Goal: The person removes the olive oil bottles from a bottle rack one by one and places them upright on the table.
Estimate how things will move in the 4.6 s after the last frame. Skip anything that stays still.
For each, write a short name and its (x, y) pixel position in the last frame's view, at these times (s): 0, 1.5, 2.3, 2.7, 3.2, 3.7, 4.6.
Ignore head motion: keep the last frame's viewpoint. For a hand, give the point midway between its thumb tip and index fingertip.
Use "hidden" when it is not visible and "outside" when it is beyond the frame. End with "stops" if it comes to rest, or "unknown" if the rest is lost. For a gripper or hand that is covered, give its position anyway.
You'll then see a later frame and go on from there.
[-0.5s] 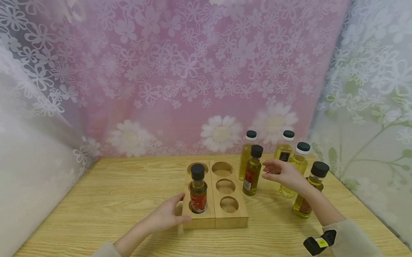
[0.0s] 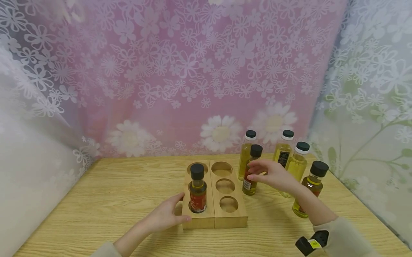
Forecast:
small olive oil bottle with red label and black cap: (198, 192) (198, 191) (200, 190) (202, 186) (218, 175) (244, 170) (265, 188)
right hand: (252, 171) (201, 189) (202, 188) (205, 180) (221, 168) (246, 165) (270, 180)

